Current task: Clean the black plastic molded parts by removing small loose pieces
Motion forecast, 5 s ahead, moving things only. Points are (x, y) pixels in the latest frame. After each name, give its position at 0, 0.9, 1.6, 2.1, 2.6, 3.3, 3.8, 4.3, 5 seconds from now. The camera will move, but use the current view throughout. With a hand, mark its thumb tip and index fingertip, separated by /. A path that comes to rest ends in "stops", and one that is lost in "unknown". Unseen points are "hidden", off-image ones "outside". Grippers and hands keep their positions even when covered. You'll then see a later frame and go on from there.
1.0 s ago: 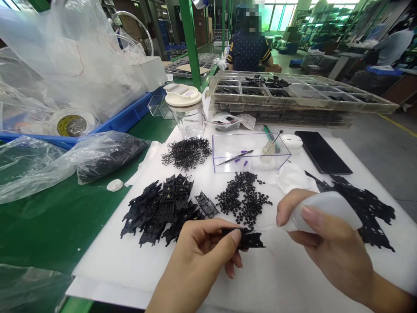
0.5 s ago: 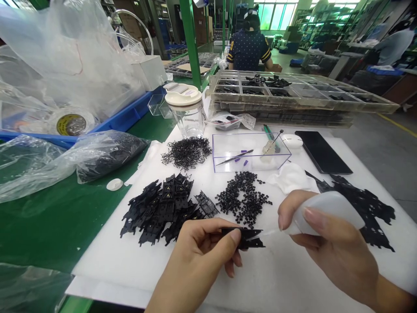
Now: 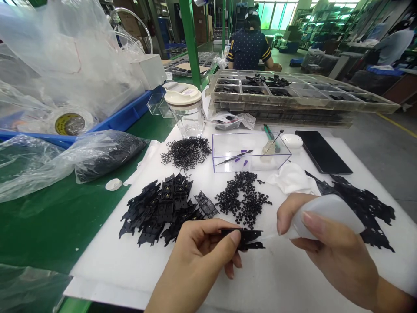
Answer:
black plastic molded plate: (244, 239) (229, 231) (218, 229) (218, 237) (220, 244) (224, 228) (228, 230) (227, 232) (222, 231)
translucent squeeze bottle with nozzle: (324, 218) (309, 201) (290, 241) (272, 258) stops
thin dark-tipped swab stick: (275, 142) (275, 142) (275, 142) (275, 142) (275, 142) (337, 137) (273, 197) (280, 196) (314, 128)
left hand: (242, 231)/(244, 247) (227, 227)/(230, 226) (223, 229)/(217, 221) (220, 237)/(215, 232) (219, 242)/(222, 240) (221, 227)/(226, 222) (225, 228)/(225, 225) (222, 229)/(223, 225) (218, 232)/(225, 227)
right hand: (292, 213)/(284, 240) (289, 204)/(282, 188) (266, 267)/(254, 264) (261, 283)/(242, 260) (291, 150)/(292, 149) (309, 146)/(313, 139) (258, 206)/(264, 208) (265, 203)/(271, 204) (311, 128)/(313, 126)

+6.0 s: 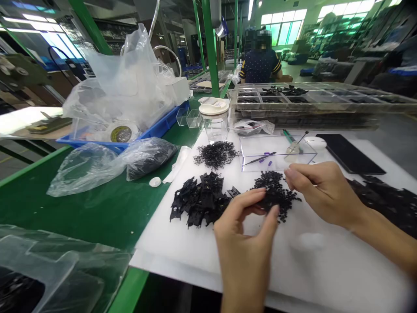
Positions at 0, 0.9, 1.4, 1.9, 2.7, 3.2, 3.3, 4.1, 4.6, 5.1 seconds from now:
black plastic molded plate: (268, 202) (295, 204) (294, 195) (289, 207) (176, 228) (180, 233) (181, 233) (181, 232) (183, 230) (226, 210)
tiny black plastic piece: hidden hidden hidden hidden hidden hidden hidden hidden (222, 153) (243, 165)
left hand: (275, 207)/(267, 195) (297, 211)/(307, 200) (285, 194)/(300, 201) (284, 212)/(281, 213) (165, 227)/(182, 210) (171, 230)/(185, 215) (172, 230)/(186, 214) (172, 228)/(187, 215) (173, 225)/(189, 213) (223, 204)/(226, 196)
right hand: (284, 174)/(303, 197) (284, 181)/(293, 205) (298, 180)/(298, 202) (295, 186)/(290, 205) (250, 191)/(239, 187) (231, 160)/(231, 160) (232, 162)/(233, 161) (226, 154)/(220, 155) (225, 159)/(220, 150) (248, 180)/(247, 173)

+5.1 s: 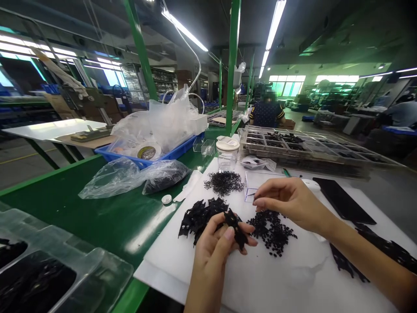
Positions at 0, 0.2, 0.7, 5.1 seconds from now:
black plastic molded plate: (235, 230) (246, 228) (262, 228) hidden
tiny black plastic piece: (251, 195) (255, 217) (253, 208) hidden
left hand: (234, 223)/(235, 218) (247, 221)/(245, 216) (257, 222)/(260, 215) unknown
right hand: (254, 207)/(254, 202) (255, 214)/(260, 217) (260, 210)/(259, 215) unknown

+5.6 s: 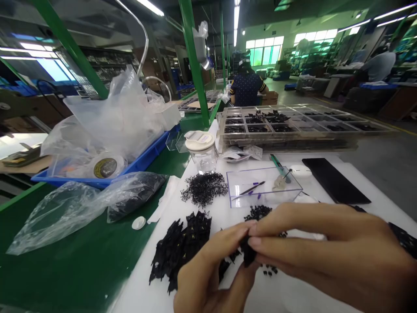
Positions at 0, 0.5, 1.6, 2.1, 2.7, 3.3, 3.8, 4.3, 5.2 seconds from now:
left hand: (256, 256)/(248, 239) (254, 257)/(248, 237) (251, 255)/(248, 236) (250, 258)/(245, 238) (247, 258)/(243, 238) (250, 257)/(248, 237) (251, 258)/(250, 241) stops
right hand: (269, 250)/(258, 267) (267, 249)/(263, 260) (267, 254)/(267, 268) (268, 256)/(274, 280) (267, 249)/(264, 266) (264, 254)/(259, 261) (267, 253)/(261, 267) (268, 254)/(263, 267) (268, 252)/(259, 267)

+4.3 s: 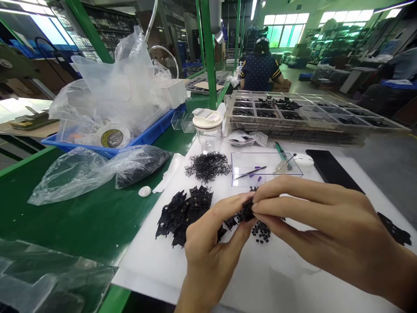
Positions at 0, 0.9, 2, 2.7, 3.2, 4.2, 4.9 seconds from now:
black plastic molded plate: (247, 210) (248, 209) (247, 209) (272, 237) (273, 240) (276, 257) (254, 231)
left hand: (248, 222)/(252, 203) (248, 222)/(251, 203) (248, 216)/(249, 204) (251, 234)/(271, 231) (257, 235)/(273, 239) (264, 251)/(261, 244) (252, 232)/(263, 226)
right hand: (265, 214)/(260, 223) (265, 213)/(256, 222) (257, 223)/(248, 212) (282, 241)/(276, 240) (282, 249)/(278, 248) (280, 279)/(280, 267) (268, 240)/(264, 236)

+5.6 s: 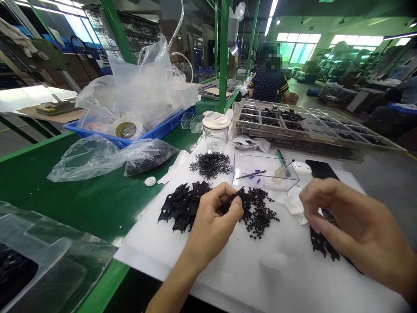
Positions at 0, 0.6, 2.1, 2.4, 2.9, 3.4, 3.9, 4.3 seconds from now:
black plastic molded plate: (231, 199) (251, 212) (272, 245) (274, 246) stops
translucent squeeze bottle with nozzle: (276, 261) (323, 233) (372, 232) (355, 231) (352, 232) (355, 235) stops
left hand: (241, 196)/(239, 210) (264, 211)/(257, 224) (281, 243)/(274, 260) (283, 242)/(280, 261) (283, 244)/(280, 263) (285, 244)/(283, 264) (285, 244)/(283, 263) (283, 244)/(280, 263)
right hand: (310, 214)/(304, 203) (307, 237)/(296, 237) (360, 215)/(337, 234) (342, 218)/(328, 237) (341, 219)/(324, 237) (339, 219)/(324, 238) (338, 219)/(325, 239) (346, 223)/(330, 243)

